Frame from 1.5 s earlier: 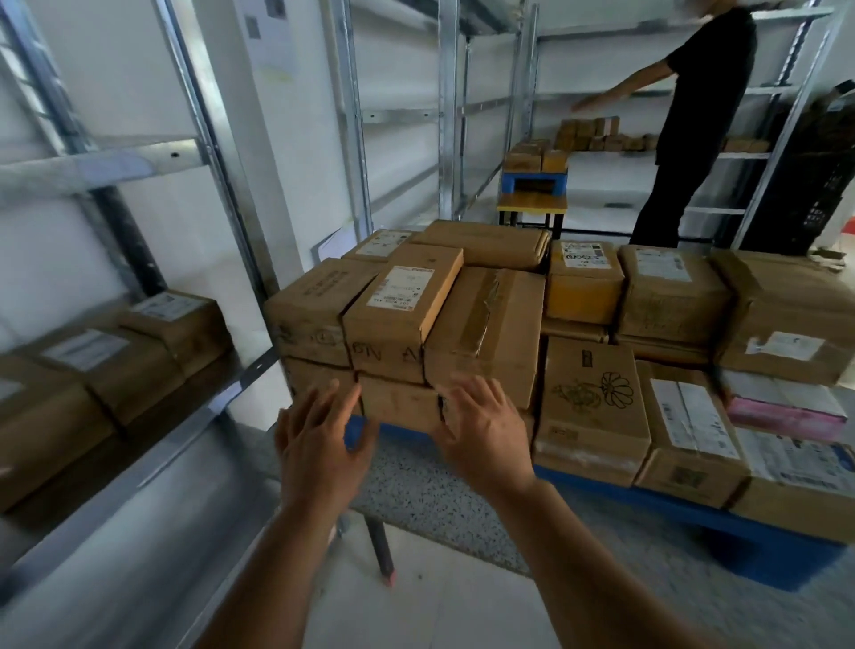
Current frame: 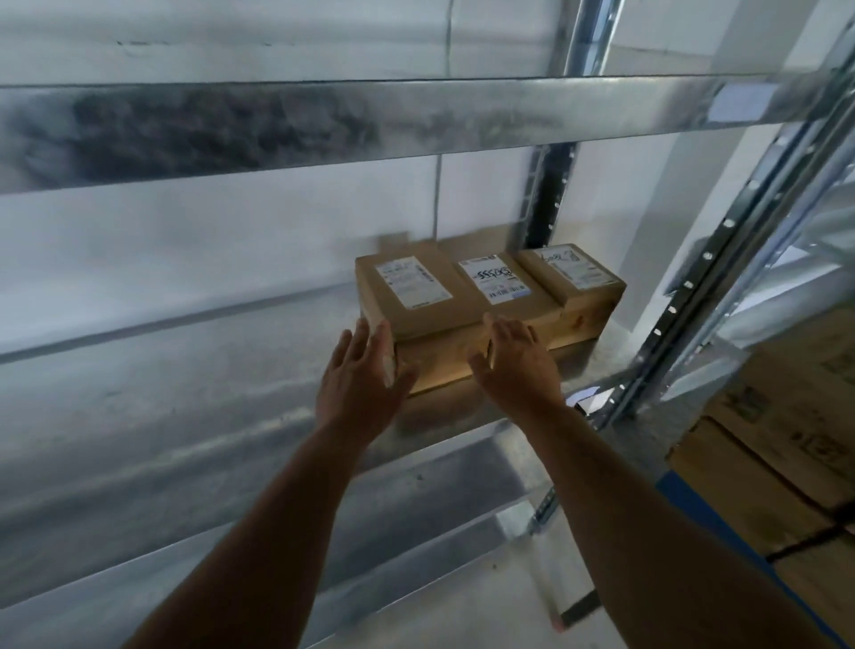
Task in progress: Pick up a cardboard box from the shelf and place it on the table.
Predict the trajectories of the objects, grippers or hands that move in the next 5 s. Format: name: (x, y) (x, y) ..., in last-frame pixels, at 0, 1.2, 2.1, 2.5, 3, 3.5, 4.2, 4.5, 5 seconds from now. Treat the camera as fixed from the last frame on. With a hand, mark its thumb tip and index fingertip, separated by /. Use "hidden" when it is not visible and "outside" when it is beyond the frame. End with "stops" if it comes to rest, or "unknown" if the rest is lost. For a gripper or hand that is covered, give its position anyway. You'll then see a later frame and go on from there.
cardboard box with printed 530 label: (418, 313) (418, 329) (631, 396) outside outside outside outside outside outside
left hand: (415, 360)/(378, 313) (380, 398)/(367, 346) outside/(658, 559) outside outside unknown
right hand: (468, 347)/(487, 313) (463, 397)/(473, 341) outside outside unknown

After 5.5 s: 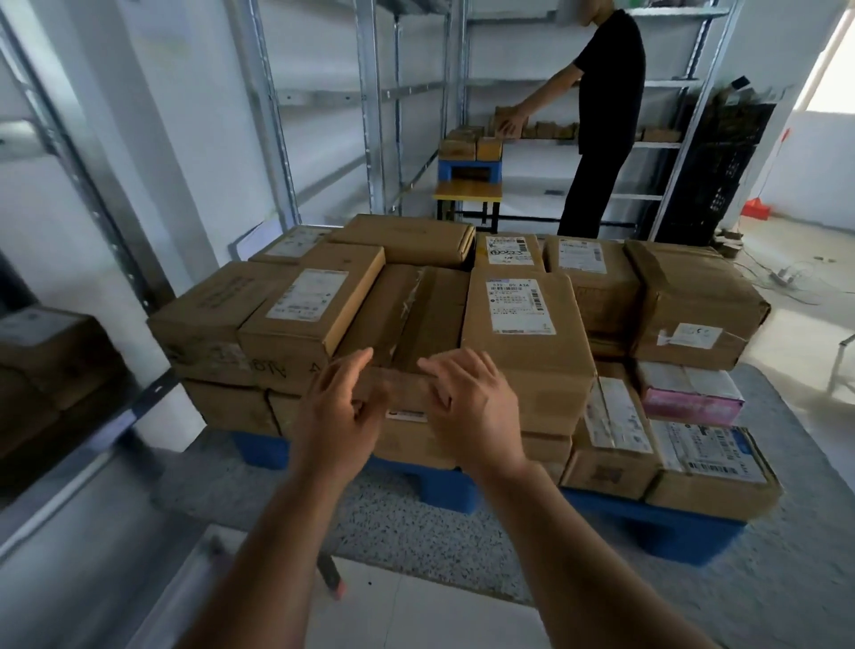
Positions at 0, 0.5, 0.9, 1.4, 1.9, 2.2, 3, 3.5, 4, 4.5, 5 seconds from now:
cardboard box marked 0555: outside outside outside outside outside outside outside outside (98, 433) (430, 340) (702, 340)
left hand: (388, 378)/(370, 339) (251, 462)/(222, 427) (57, 554)/outside outside outside outside outside outside (77, 531)/outside (408, 445)/(356, 370) (672, 411)/(621, 332)
right hand: (429, 377)/(424, 367) (287, 441)/(292, 447) (77, 532)/(93, 441) outside outside outside/(8, 365) (1, 426)/outside (34, 510)/(32, 441) (177, 483)/(182, 407) (504, 418)/(525, 328) (758, 423)/(770, 352)

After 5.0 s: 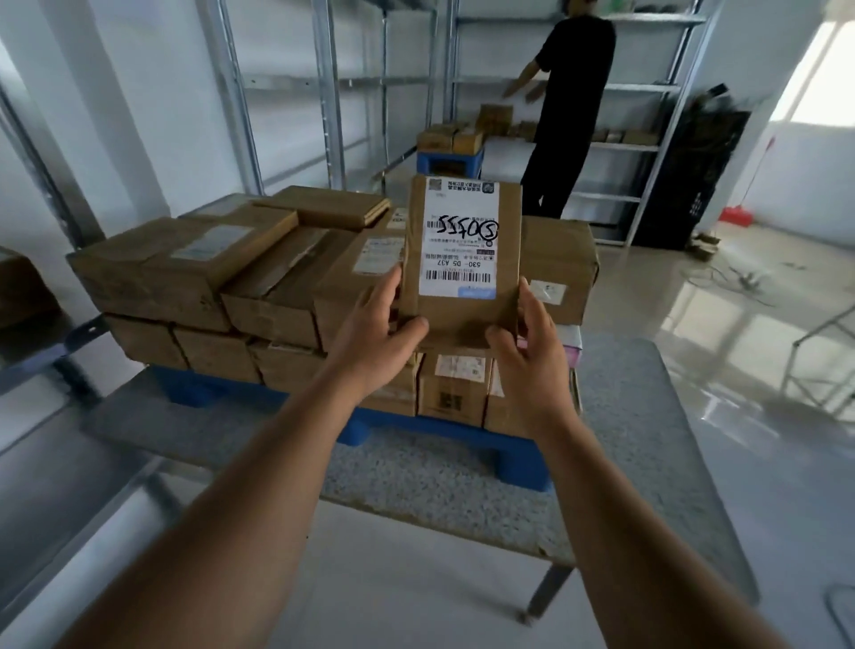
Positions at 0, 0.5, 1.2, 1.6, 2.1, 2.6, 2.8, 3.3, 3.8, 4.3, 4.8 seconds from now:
cardboard box marked 0555: (461, 264) (479, 275) (470, 315) stops
small cardboard box marked 7809: (16, 288) (16, 288) (16, 288) (16, 288) (16, 288) (16, 288) (16, 288) (16, 288) (16, 288) (16, 288) outside
left hand: (428, 315)/(402, 256) (453, 294)/(436, 253) (451, 312)/(440, 287) (444, 311)/(438, 269) (360, 368)/(336, 326) (234, 437)/(189, 400) (125, 453)/(59, 412) outside outside outside outside
right hand: (492, 326)/(517, 276) (504, 308)/(506, 292) (501, 306)/(509, 294) (504, 309)/(514, 295) (409, 368)/(409, 356) (267, 415)/(273, 385) (146, 442)/(160, 375) outside outside outside outside/(12, 257)

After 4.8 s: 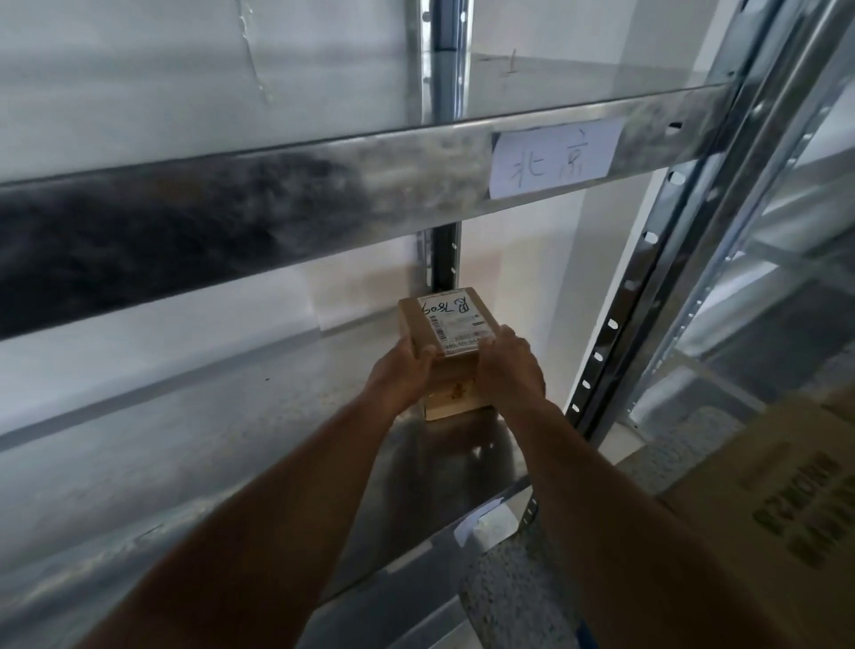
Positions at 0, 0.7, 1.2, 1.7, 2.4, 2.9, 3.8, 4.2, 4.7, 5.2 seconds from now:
small cardboard box marked 7809: (452, 348) (431, 420) outside hidden hidden hidden hidden hidden hidden hidden
left hand: (433, 341)/(419, 328) (373, 498)/(381, 421) outside unknown
right hand: (485, 336)/(494, 333) (477, 469)/(474, 436) outside unknown

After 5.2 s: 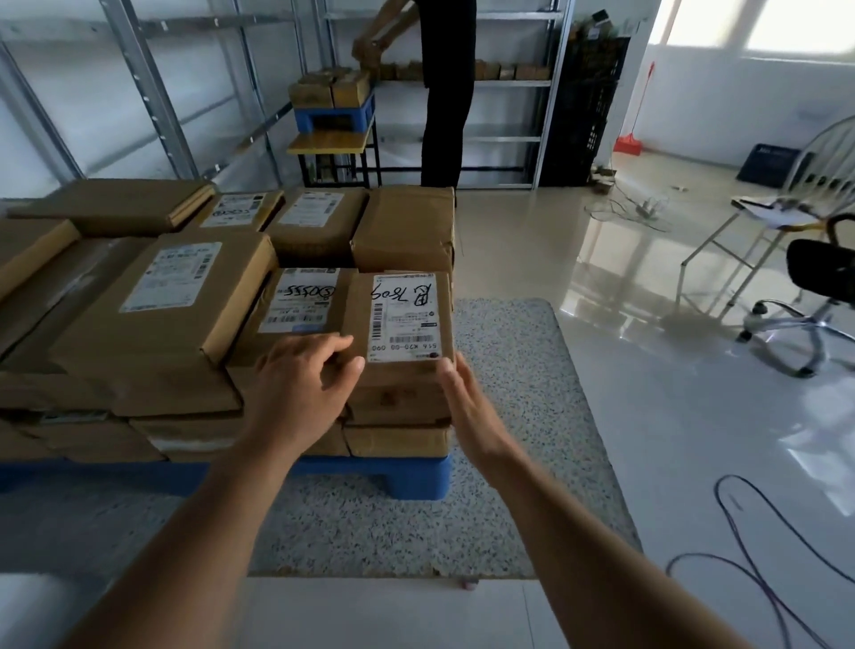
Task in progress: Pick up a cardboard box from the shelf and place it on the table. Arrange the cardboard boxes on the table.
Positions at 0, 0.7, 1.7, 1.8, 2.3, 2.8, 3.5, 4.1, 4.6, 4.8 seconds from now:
small cardboard box marked 7809: (399, 341) (436, 328) stops
large worn cardboard box: (405, 229) (405, 229) (405, 243) (404, 244) (397, 254) stops
pink and white Deeyeo box: hidden (442, 321) (442, 321) (442, 321) (442, 321) (442, 321) (442, 321) (432, 329) (427, 336) (423, 341)
flat cardboard box with wide label: (397, 440) (397, 440) (397, 440) (397, 440) (397, 440) (397, 440) (397, 440) (414, 439) (425, 419) (424, 421)
left hand: (357, 357)/(347, 335) (349, 322)/(341, 301) (448, 245)/(405, 229) (444, 246)/(404, 234) (442, 254)/(403, 243) (417, 242)/(374, 233) (458, 425)/(421, 439) (439, 428)/(419, 433) (452, 417)/(405, 417) (442, 412)/(401, 426)
right hand: (440, 359)/(435, 337) (476, 321)/(454, 340) (448, 195)/(447, 199) (445, 200)/(437, 208) (444, 208)/(438, 208) (463, 224)/(462, 244) (445, 269)/(432, 261) (442, 291)/(432, 284) stops

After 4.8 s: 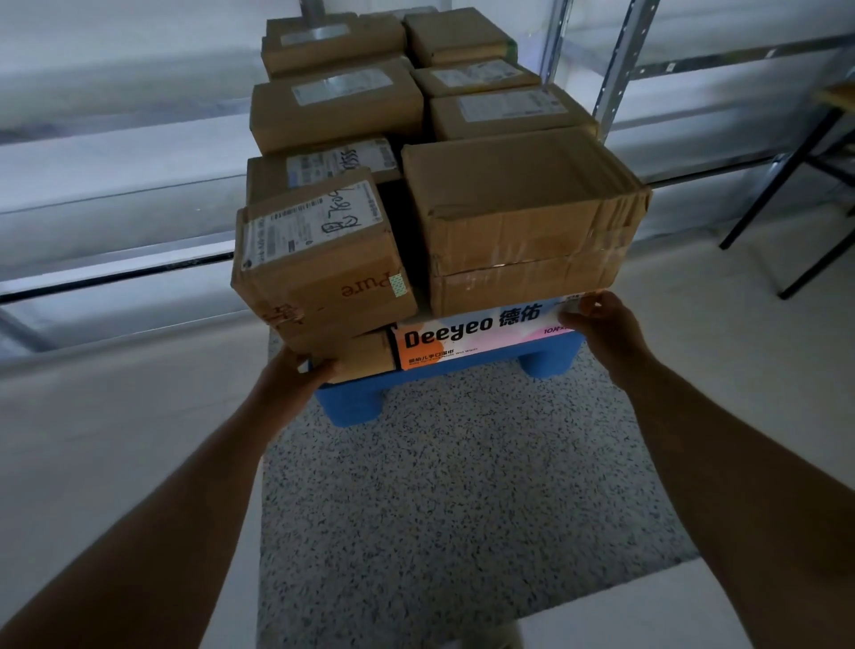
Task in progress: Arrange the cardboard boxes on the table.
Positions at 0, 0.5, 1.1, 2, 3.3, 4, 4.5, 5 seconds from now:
small cardboard box marked 7809: (322, 257) (322, 257) (336, 253) (283, 244) stops
large worn cardboard box: (524, 217) (524, 217) (512, 220) (522, 235) stops
orange-brown cardboard box: hidden hidden hidden (613, 217) (535, 234) (526, 240) stops
left hand: (343, 358)/(322, 327) (244, 337)/(237, 316) (252, 270)/(274, 258) (544, 110)/(488, 69) (557, 119)/(486, 115) (559, 123)/(482, 118) (556, 122)/(484, 115) (566, 59)/(514, 44)
right hand: (559, 313)/(573, 301) (621, 286)/(618, 272) (626, 231)/(608, 236) (671, 191)/(644, 204) (557, 200)/(540, 193) (544, 210)/(523, 215) (570, 197)/(557, 197) (565, 153)/(548, 163)

